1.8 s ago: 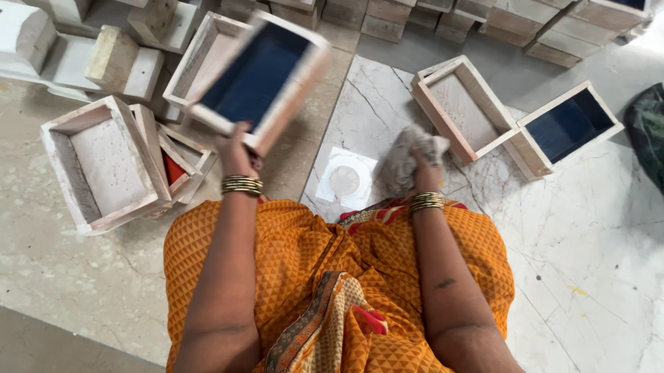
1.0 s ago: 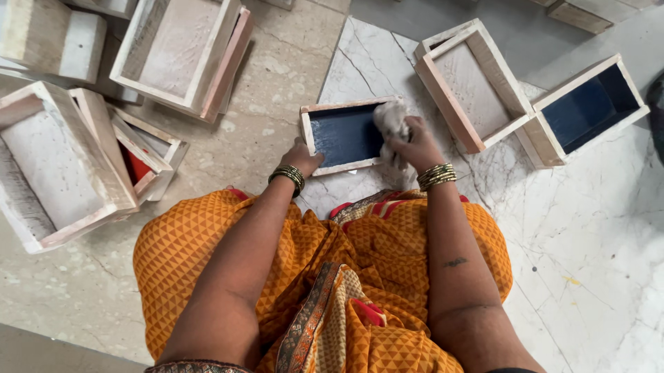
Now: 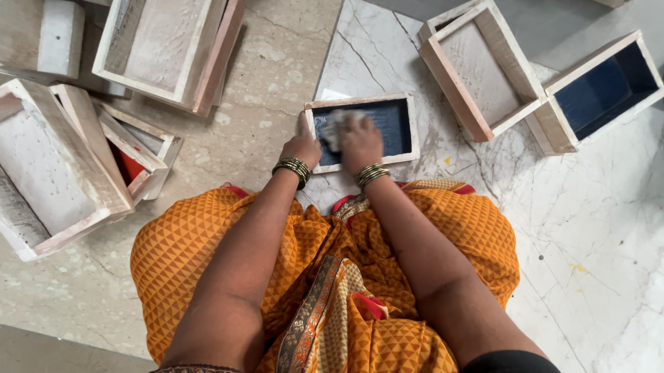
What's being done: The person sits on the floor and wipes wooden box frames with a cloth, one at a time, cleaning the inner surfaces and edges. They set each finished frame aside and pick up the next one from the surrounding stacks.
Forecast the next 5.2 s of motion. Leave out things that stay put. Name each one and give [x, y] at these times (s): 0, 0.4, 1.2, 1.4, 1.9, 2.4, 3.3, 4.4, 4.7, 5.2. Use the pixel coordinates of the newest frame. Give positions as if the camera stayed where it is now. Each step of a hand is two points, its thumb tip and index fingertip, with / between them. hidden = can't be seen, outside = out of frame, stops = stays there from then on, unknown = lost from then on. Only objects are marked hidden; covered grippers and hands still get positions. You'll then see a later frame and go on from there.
crumpled grey-white cloth: [340, 128] [371, 124] [340, 153] [365, 131] [353, 108] [375, 138] [367, 134] [345, 126] [332, 131] [364, 133]
left hand: [317, 143]/[298, 110] [321, 143]/[304, 114] [321, 142]/[305, 115] [322, 143]/[306, 116] [319, 143]/[305, 122] [322, 140]/[305, 113] [316, 128]/[307, 110] [320, 135]/[306, 122] [319, 136]/[305, 122] [316, 136]/[304, 117]
right hand: [353, 145]/[343, 127] [372, 143]/[368, 125] [344, 161]/[337, 150] [370, 139]/[369, 122] [360, 126]/[349, 99] [380, 148]/[376, 129] [368, 143]/[368, 129] [356, 143]/[344, 123] [340, 149]/[324, 138] [360, 138]/[367, 136]

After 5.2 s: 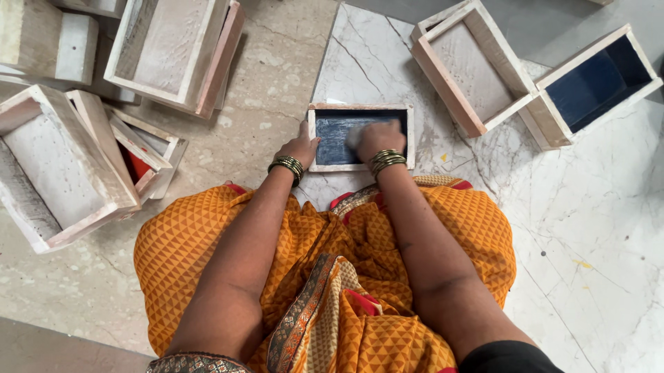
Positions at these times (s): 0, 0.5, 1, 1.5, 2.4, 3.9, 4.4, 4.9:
shallow wooden box with dark blue interior: [361, 137] [366, 134] [368, 133] [365, 133] [380, 147] [376, 135] stops
crumpled grey-white cloth: [363, 136] [336, 136] [355, 140] [343, 155] [385, 111] [412, 92] [427, 87] [448, 97]
left hand: [317, 140]/[305, 122] [324, 136]/[310, 119] [326, 134]/[313, 121] [318, 130]/[318, 100] [359, 168]/[359, 104] [349, 152]/[337, 121] [349, 153]/[337, 122] [389, 152]/[385, 103]
right hand: [360, 140]/[366, 139] [347, 150]/[343, 133] [356, 152]/[353, 131] [342, 166]/[336, 149] [382, 116]/[386, 106] [405, 111]/[407, 87] [420, 108]/[430, 78] [458, 84]/[452, 81]

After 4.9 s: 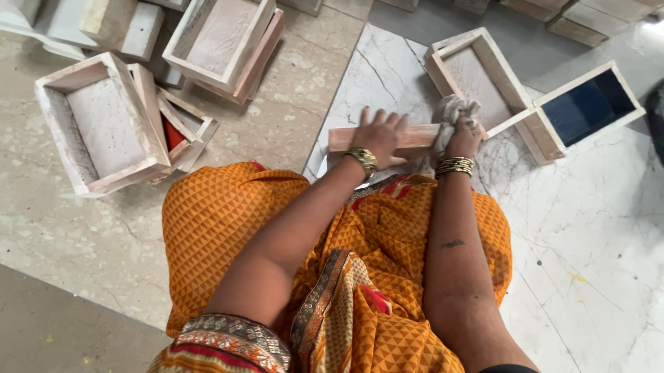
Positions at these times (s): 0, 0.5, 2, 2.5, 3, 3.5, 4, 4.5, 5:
shallow wooden box with dark blue interior: [386, 142] [368, 139] [369, 157] [369, 153] [365, 153] [359, 151] [356, 149] [339, 150] [330, 154]
crumpled grey-white cloth: [454, 118] [473, 119] [397, 130] [434, 128] [400, 127] [415, 129] [421, 136] [407, 150] [394, 155]
left hand: [398, 160]/[397, 116] [394, 146]/[386, 120] [371, 158]/[373, 126] [371, 167]/[371, 131] [349, 162]/[347, 127] [334, 156]/[328, 125] [327, 147]/[318, 119] [312, 147]/[295, 113] [358, 172]/[369, 137]
right hand: [464, 107]/[459, 104] [486, 119]/[487, 109] [384, 135]/[400, 126] [430, 119]/[430, 116] [391, 129]/[404, 118] [410, 132]/[414, 114] [418, 133]/[426, 123] [408, 130]/[404, 128] [392, 141]/[394, 135]

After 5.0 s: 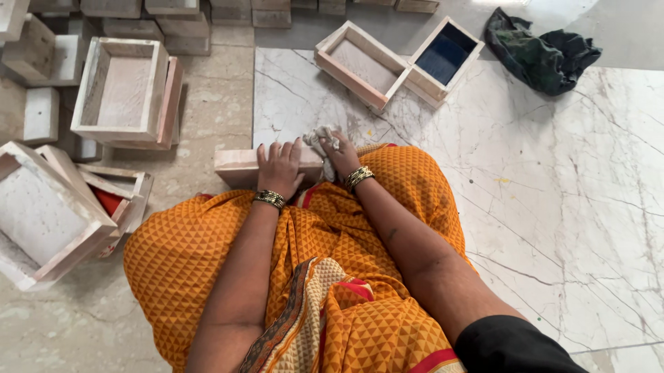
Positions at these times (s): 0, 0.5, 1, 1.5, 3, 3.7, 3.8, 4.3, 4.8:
shallow wooden box with dark blue interior: [268, 168] [292, 145] [276, 146] [288, 148] [291, 148] [286, 152] [286, 152] [292, 150] [287, 149]
crumpled grey-white cloth: [323, 145] [312, 109] [281, 103] [312, 103] [268, 136] [315, 125] [314, 123] [273, 146] [319, 131]
left hand: [299, 174]/[295, 139] [289, 154]/[275, 130] [276, 155]/[254, 130] [289, 157]/[268, 130] [252, 122]/[264, 125] [259, 136]/[258, 146] [258, 136]/[257, 145] [247, 129]/[259, 140] [247, 127]/[257, 141]
right hand: [315, 133]/[315, 129] [308, 121]/[309, 107] [280, 116]/[280, 91] [304, 107]/[306, 86] [262, 147]/[261, 127] [301, 128]/[309, 113] [303, 128]/[311, 110] [263, 171]/[256, 141] [299, 138]/[312, 115]

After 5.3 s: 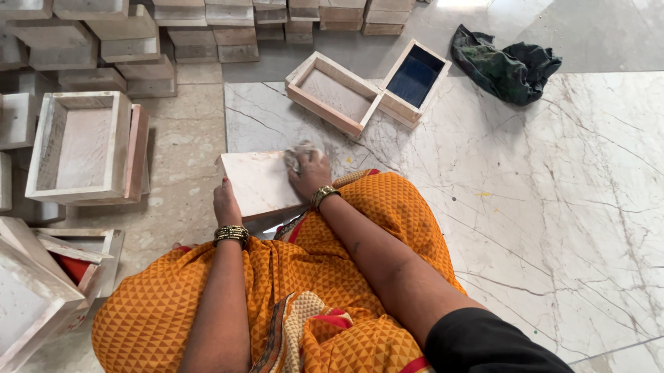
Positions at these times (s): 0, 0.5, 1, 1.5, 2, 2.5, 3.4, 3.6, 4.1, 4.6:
crumpled grey-white cloth: [300, 157] [290, 163] [280, 165] [292, 166] [304, 158] [300, 145] [319, 120] [307, 130] [304, 132] [257, 178]
left hand: [223, 167]/[231, 177] [239, 171]/[229, 174] [244, 173]/[231, 176] [244, 177]/[233, 177] [266, 192]/[240, 175] [296, 199]/[269, 174] [319, 214]/[304, 187] [321, 220]/[304, 193] [303, 203]/[280, 184] [217, 211]/[202, 198]
right hand: [282, 166]/[290, 143] [276, 177]/[280, 158] [278, 167]/[276, 153] [288, 186]/[285, 160] [296, 143]/[290, 141] [279, 166]/[302, 141] [317, 114]/[315, 115] [304, 132]/[309, 125] [320, 115]/[305, 114] [266, 184]/[258, 171]

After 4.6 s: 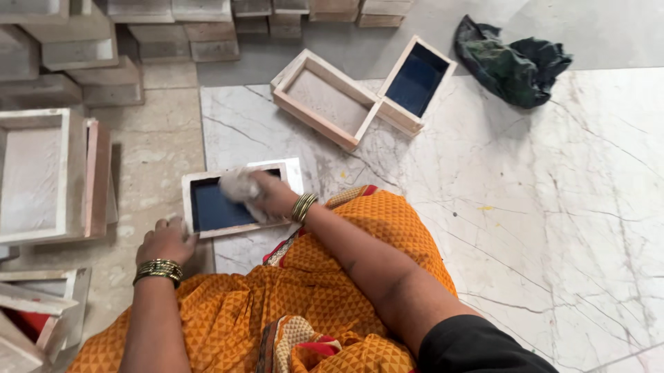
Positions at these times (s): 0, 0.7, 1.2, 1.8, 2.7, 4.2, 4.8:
shallow wooden box with dark blue interior: [237, 199] [263, 194] [265, 193] [268, 194] [270, 187] stops
crumpled grey-white cloth: [242, 190] [261, 184] [247, 200] [244, 203] [256, 212] [260, 190] [282, 199]
left hand: [199, 225]/[182, 211] [245, 238]/[214, 187] [246, 245]/[222, 184] [249, 246]/[217, 181] [255, 239]/[222, 175] stops
right hand: [251, 196]/[243, 181] [276, 195]/[263, 176] [249, 220]/[232, 199] [257, 214]/[238, 201] [263, 215]/[250, 209] [265, 198]/[264, 182] [277, 207]/[284, 190]

